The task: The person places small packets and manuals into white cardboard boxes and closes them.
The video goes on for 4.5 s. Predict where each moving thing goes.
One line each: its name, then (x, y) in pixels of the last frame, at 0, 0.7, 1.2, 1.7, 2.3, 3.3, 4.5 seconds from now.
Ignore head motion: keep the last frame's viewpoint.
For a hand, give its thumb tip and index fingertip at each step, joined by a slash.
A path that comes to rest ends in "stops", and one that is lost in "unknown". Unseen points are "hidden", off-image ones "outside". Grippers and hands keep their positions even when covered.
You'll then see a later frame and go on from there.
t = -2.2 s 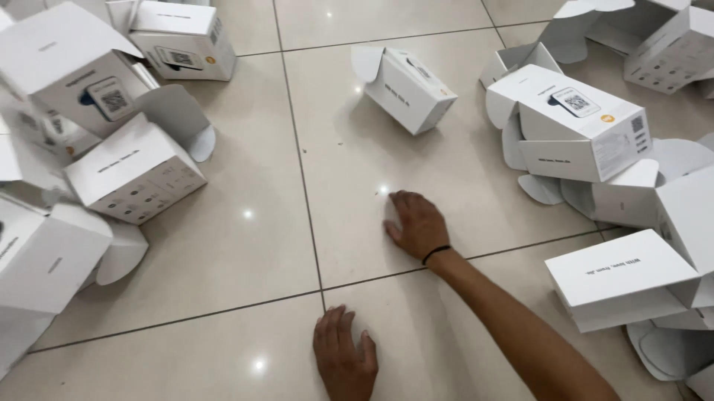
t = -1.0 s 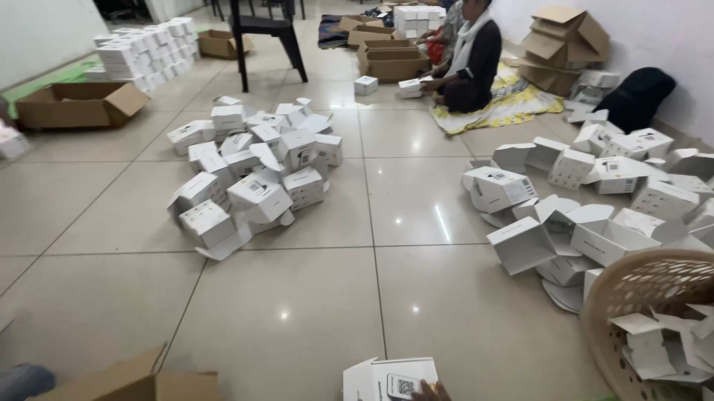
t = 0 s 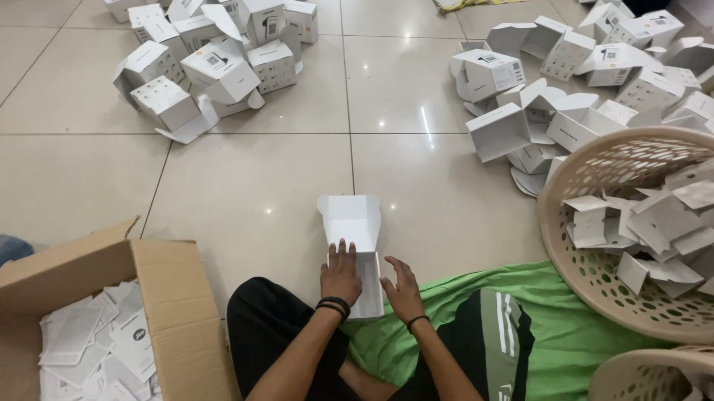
bunch of paper manuals: (136, 336) (136, 336) (150, 317) (102, 397) outside (168, 378) (358, 285)
left hand: (355, 278)/(349, 243) (130, 350)/(112, 349) (163, 329)/(152, 333) outside/(115, 394) outside/(123, 393) outside (369, 294)/(367, 285)
right hand: (382, 277)/(387, 257) outside/(152, 393) outside (133, 384)/(135, 368) (167, 377)/(178, 341) (169, 380)/(169, 359) (378, 256)/(386, 236)

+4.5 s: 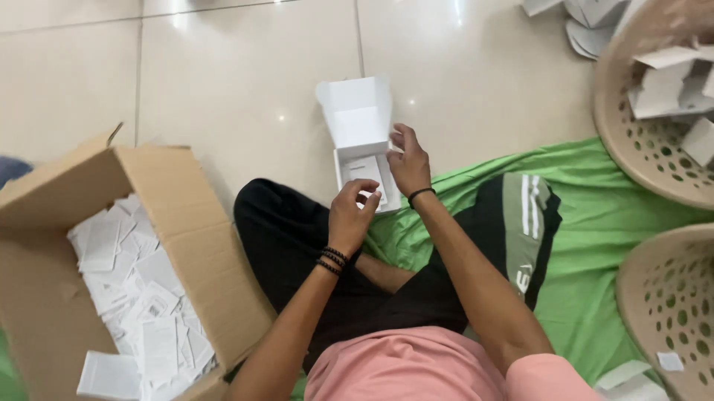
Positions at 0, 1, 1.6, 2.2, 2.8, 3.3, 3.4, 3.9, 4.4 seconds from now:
white slotted cardboard insert: hidden outside outside (520, 225) (368, 172) (372, 182) stops
white folded cardboard cover insert: (664, 82) (664, 82) (664, 82) (664, 82) (664, 82) (664, 82) (664, 82) (651, 95) (654, 86)
left hand: (378, 197)/(375, 188) (588, 316)/(593, 302) (588, 301)/(597, 293) (493, 177)/(492, 155) (364, 162)/(371, 149) (512, 171)/(519, 160) (537, 180)/(545, 169) (513, 182)/(518, 175) (469, 183)/(473, 175)
right hand: (387, 155)/(395, 131) (692, 334)/(707, 329) (675, 332)/(685, 330) (524, 269)/(540, 248) (389, 190)/(375, 177) (589, 138)/(604, 126) (619, 134)/(638, 122) (630, 132)/(636, 125) (596, 155)/(615, 137)

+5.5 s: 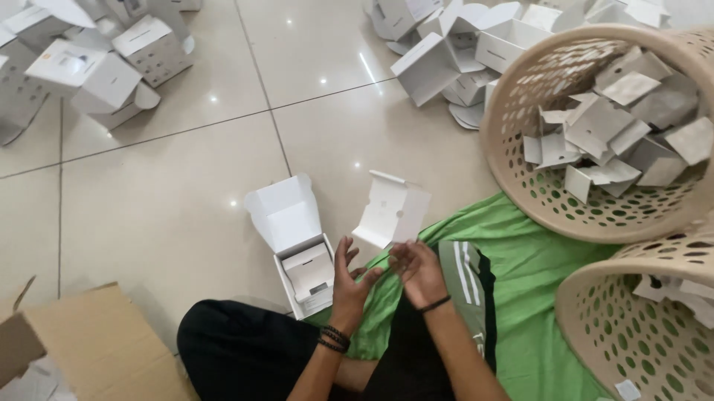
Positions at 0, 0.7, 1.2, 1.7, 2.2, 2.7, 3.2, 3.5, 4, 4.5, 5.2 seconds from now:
white cardboard product box: (297, 247) (297, 247) (297, 247) (297, 247) (297, 247) (304, 250) (303, 247) (308, 235) (306, 240) (303, 233) (314, 253)
white folded cardboard cover insert: (390, 211) (304, 269) (307, 272) (307, 273) (309, 275) (317, 264) (307, 269) hidden hidden hidden hidden
left hand: (377, 267)/(352, 242) (295, 294)/(267, 257) (299, 298)/(273, 260) (298, 300)/(273, 263) (299, 301)/(277, 263) (306, 285)/(301, 248) (239, 217)/(259, 216) (226, 236)/(258, 217) (264, 234)/(263, 218) (294, 263)/(281, 243) (282, 255)/(277, 246)
right hand: (413, 242)/(411, 243) (328, 277)/(334, 248) (332, 278)/(332, 249) (335, 282)/(327, 257) (335, 288)/(328, 263) (346, 295)/(342, 260) (317, 189)/(309, 200) (362, 195)/(332, 196) (339, 205)/(331, 199) (320, 257)/(323, 227) (339, 231)/(339, 216)

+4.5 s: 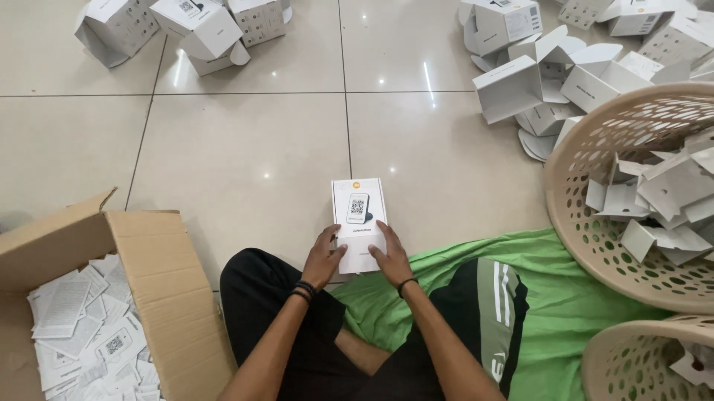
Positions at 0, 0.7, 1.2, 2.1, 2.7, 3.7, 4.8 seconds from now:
white cardboard product box: (359, 221) (370, 240) (373, 247) (366, 198) (366, 198) hidden hidden
white cardboard product box: (509, 88) (509, 88) (509, 88) (509, 88) (509, 88) (509, 88) (354, 217)
left hand: (345, 246)/(338, 225) (343, 234)/(337, 225) (348, 237)/(344, 226) (333, 250)/(320, 224) (334, 238)/(326, 227) (384, 231)/(376, 211) (323, 255)/(308, 241)
right hand: (371, 247)/(380, 220) (404, 225)/(403, 212) (409, 226)/(398, 226) (380, 258)/(387, 236) (342, 172)/(350, 152) (460, 133)/(468, 125) (344, 292)/(341, 286)

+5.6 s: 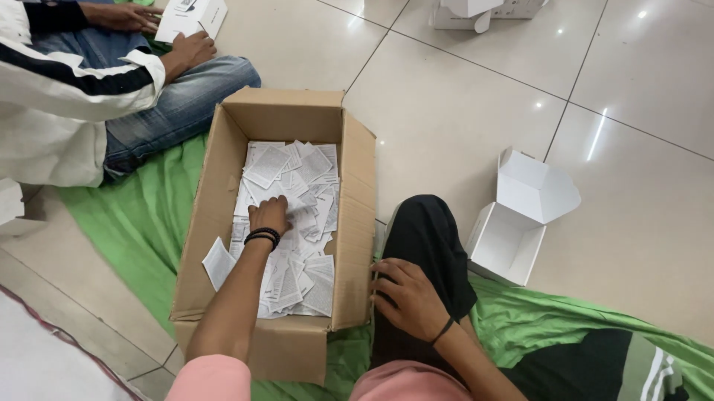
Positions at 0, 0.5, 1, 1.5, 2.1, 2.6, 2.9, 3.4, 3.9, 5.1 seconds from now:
bunch of paper manuals: hidden (328, 234) (358, 235) (394, 225) (448, 232) (496, 256) (482, 272) stops
white slotted cardboard insert: hidden hidden hidden hidden hidden hidden hidden hidden outside (560, 257)
left hand: (288, 227)/(283, 204) (320, 241)/(322, 237) (325, 248)/(339, 241) (278, 231)/(275, 222) (457, 228)/(449, 213) (529, 271)/(529, 254) outside outside outside (500, 244)/(505, 231)
right hand: (376, 300)/(374, 289) (353, 250)/(353, 234) (360, 248)/(359, 231) (392, 240)/(390, 226) (460, 235)/(469, 226) (522, 258)/(542, 241) outside outside outside (511, 276)/(510, 267)

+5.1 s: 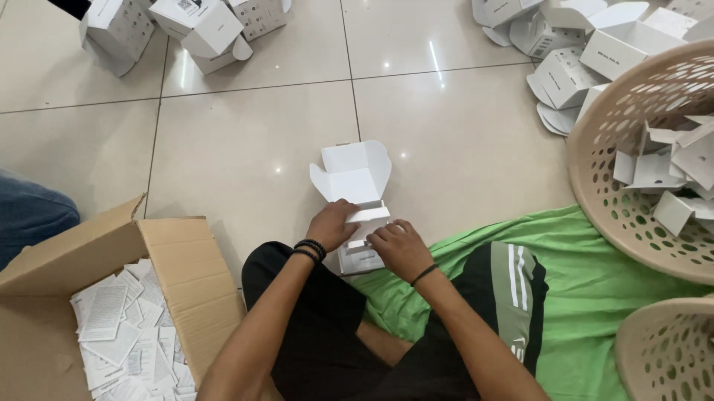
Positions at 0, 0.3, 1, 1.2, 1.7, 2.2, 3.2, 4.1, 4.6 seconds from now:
white slotted cardboard insert: (367, 225) (378, 228) (445, 233) (445, 233) (445, 233) (445, 233) hidden hidden hidden
white folded cardboard cover insert: (683, 212) (683, 212) (683, 212) (713, 221) outside (697, 216) (364, 245) (374, 232) (371, 237)
left hand: (357, 224)/(357, 210) (360, 226)/(361, 214) (573, 293)/(579, 279) (558, 301)/(565, 288) (563, 278)/(569, 264) (611, 269)/(617, 247) (327, 211)/(343, 203) (360, 203)/(367, 200) (361, 212)/(361, 205)
right hand: (376, 247)/(372, 240) (389, 250)/(376, 239) (639, 228)/(656, 225) (644, 229)/(666, 227) (646, 226)/(666, 224) (677, 228)/(682, 222) (388, 236)/(390, 212) (388, 232)/(399, 206) (380, 243)/(391, 215)

